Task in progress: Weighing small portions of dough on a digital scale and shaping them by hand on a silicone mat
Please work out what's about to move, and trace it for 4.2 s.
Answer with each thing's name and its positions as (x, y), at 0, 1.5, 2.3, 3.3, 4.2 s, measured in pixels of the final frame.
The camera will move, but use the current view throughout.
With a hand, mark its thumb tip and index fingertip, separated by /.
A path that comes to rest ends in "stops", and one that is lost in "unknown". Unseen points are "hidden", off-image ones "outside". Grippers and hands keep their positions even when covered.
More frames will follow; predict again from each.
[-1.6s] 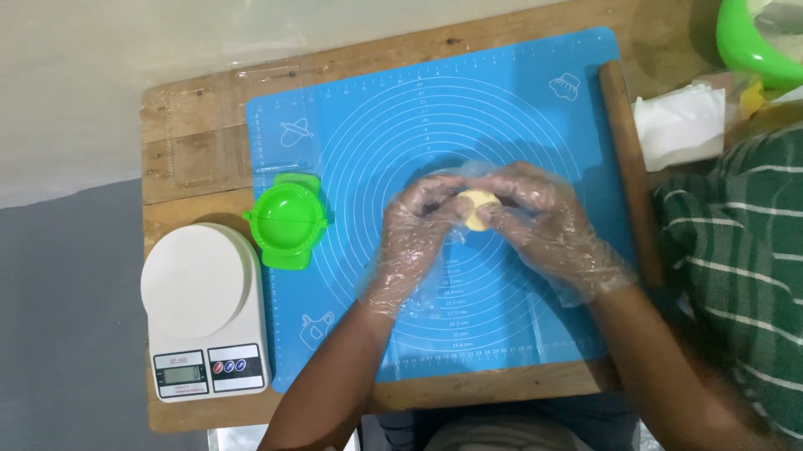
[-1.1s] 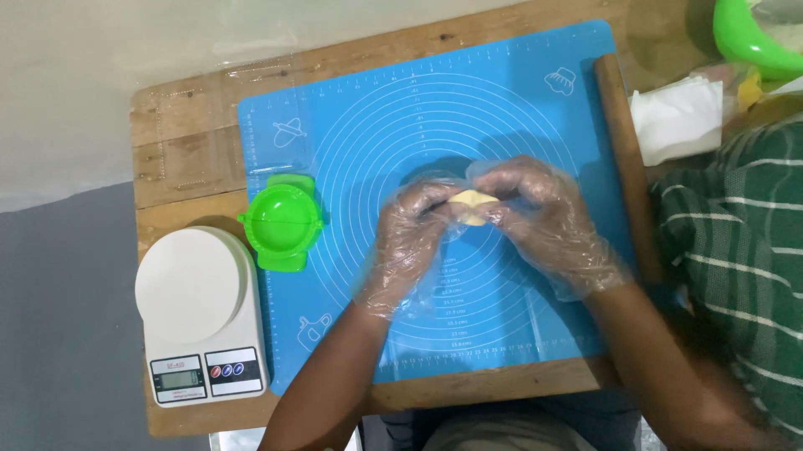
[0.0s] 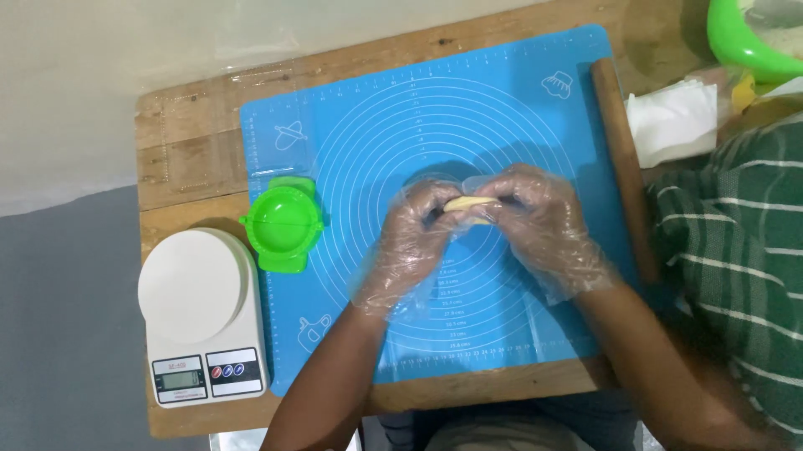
left hand: (481, 207)/(473, 198) (472, 201)/(467, 185) (482, 208)/(463, 182) (474, 205)/(462, 174) (473, 204)/(452, 174)

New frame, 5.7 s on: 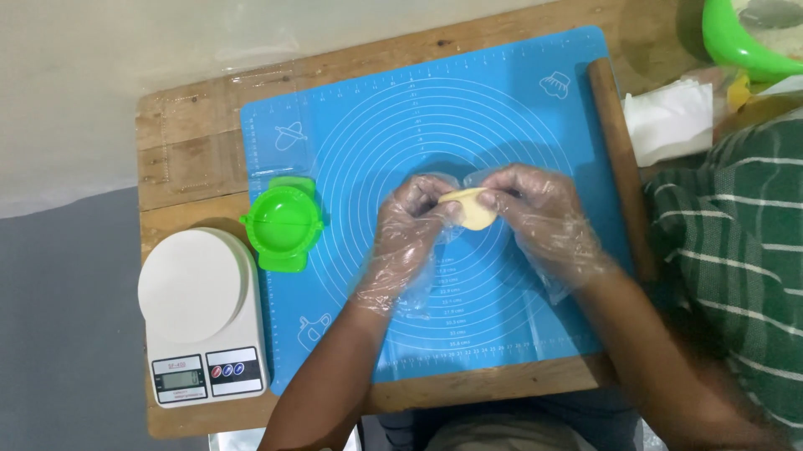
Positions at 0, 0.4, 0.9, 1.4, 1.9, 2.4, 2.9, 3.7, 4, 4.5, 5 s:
left hand: (469, 201)/(457, 185) (490, 219)/(469, 184) (467, 202)/(452, 180) (477, 212)/(456, 180) (479, 204)/(466, 185) (476, 199)/(463, 179) (467, 203)/(456, 187) (457, 190)/(458, 184) (491, 217)/(473, 186) (455, 193)/(460, 186) (478, 208)/(461, 184)
right hand: (480, 196)/(478, 187) (478, 196)/(479, 184) (474, 202)/(472, 184) (477, 200)/(478, 187) (481, 193)/(479, 176) (475, 200)/(473, 185) (468, 208)/(463, 186) (484, 194)/(480, 190) (487, 189)/(490, 185) (485, 187)/(480, 182) (470, 206)/(476, 179)

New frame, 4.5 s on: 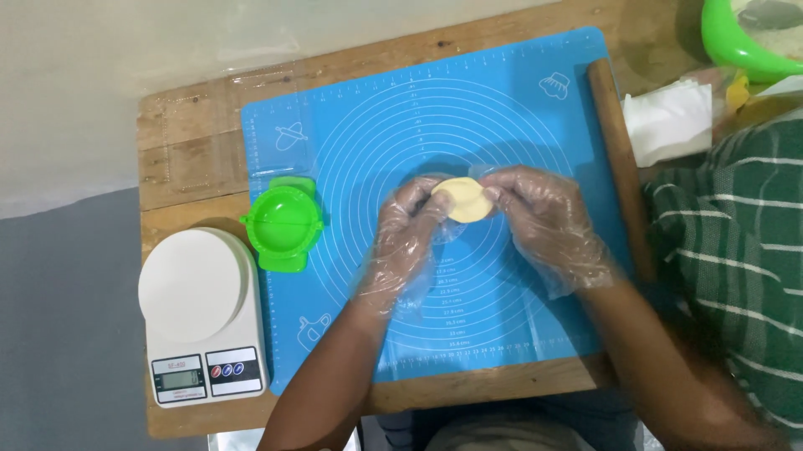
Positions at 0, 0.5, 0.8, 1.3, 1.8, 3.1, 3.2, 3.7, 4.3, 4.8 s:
left hand: (455, 192)/(460, 185) (478, 206)/(460, 183) (458, 192)/(461, 184) (473, 202)/(454, 176) (475, 197)/(465, 178) (462, 191)/(450, 178) (468, 196)/(452, 173) (472, 199)/(464, 185) (474, 200)/(457, 179) (467, 201)/(459, 183)
right hand: (485, 186)/(480, 180) (470, 205)/(476, 178) (479, 192)/(478, 176) (467, 207)/(470, 188) (470, 202)/(473, 184) (480, 195)/(479, 184) (472, 204)/(473, 186) (479, 196)/(483, 185) (485, 192)/(483, 180) (470, 204)/(472, 183)

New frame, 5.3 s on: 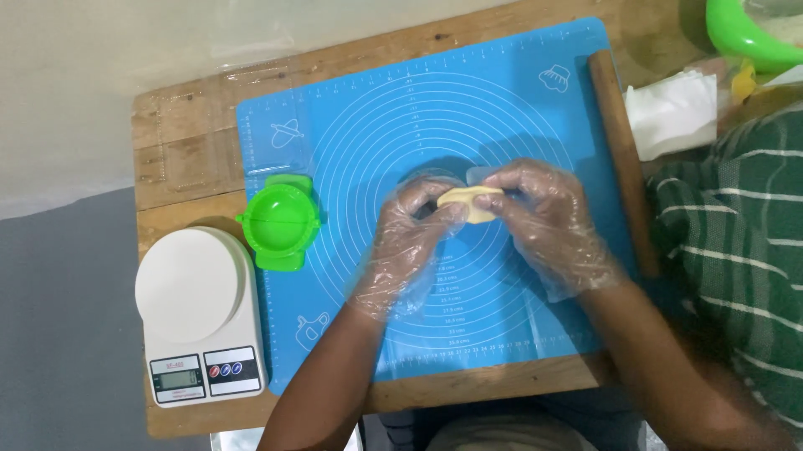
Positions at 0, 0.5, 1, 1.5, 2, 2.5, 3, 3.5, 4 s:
left hand: (479, 203)/(470, 188) (477, 206)/(453, 178) (465, 198)/(465, 187) (465, 201)/(467, 196) (485, 214)/(465, 188) (464, 192)/(445, 176) (469, 195)/(457, 179) (472, 201)/(463, 189) (482, 212)/(466, 191)
right hand: (474, 196)/(478, 185) (484, 183)/(481, 178) (469, 201)/(470, 182) (469, 202)/(474, 185) (478, 189)/(478, 185) stops

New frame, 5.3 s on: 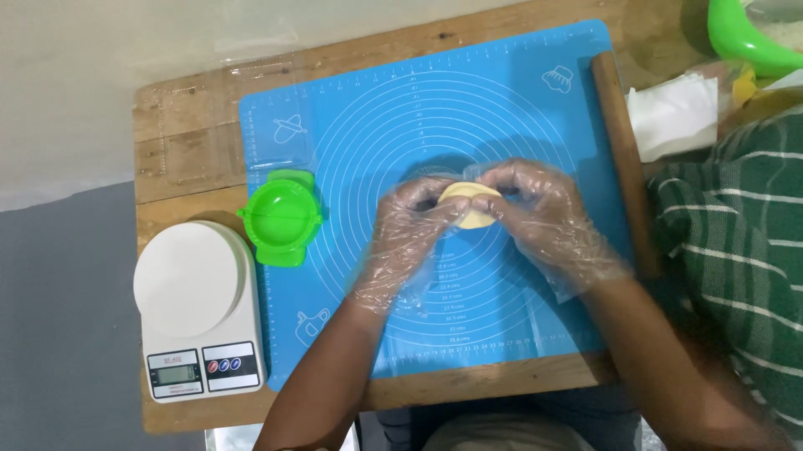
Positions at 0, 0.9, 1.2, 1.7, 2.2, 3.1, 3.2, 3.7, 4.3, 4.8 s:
left hand: (477, 200)/(464, 182) (482, 214)/(466, 189) (462, 195)/(458, 165) (474, 203)/(460, 177) (470, 192)/(460, 179) (471, 193)/(454, 179) (470, 191)/(452, 176) (476, 193)/(462, 178) stops

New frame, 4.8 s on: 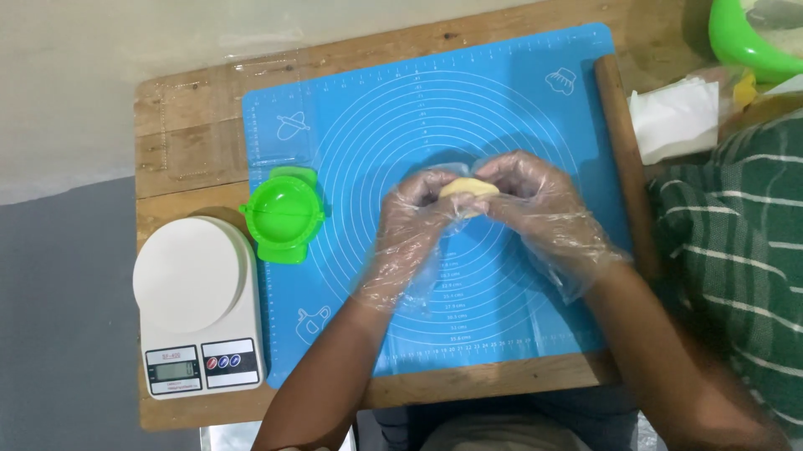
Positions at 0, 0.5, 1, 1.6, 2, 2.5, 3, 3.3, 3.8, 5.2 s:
left hand: (486, 194)/(465, 171) (480, 189)/(464, 185) (489, 189)/(477, 180) (472, 183)/(470, 175) (474, 182)/(465, 171) (470, 188)/(455, 168) (473, 187)/(458, 172) (475, 196)/(452, 184) (473, 192)/(458, 181) (483, 194)/(468, 174)
right hand: (466, 203)/(473, 178) (472, 205)/(473, 187) (471, 207)/(467, 193) (470, 199)/(474, 178) (466, 200)/(471, 179) (468, 206)/(476, 176) (472, 206)/(480, 188) (473, 207)/(482, 184) (476, 201)/(477, 182) (486, 185)/(487, 175)

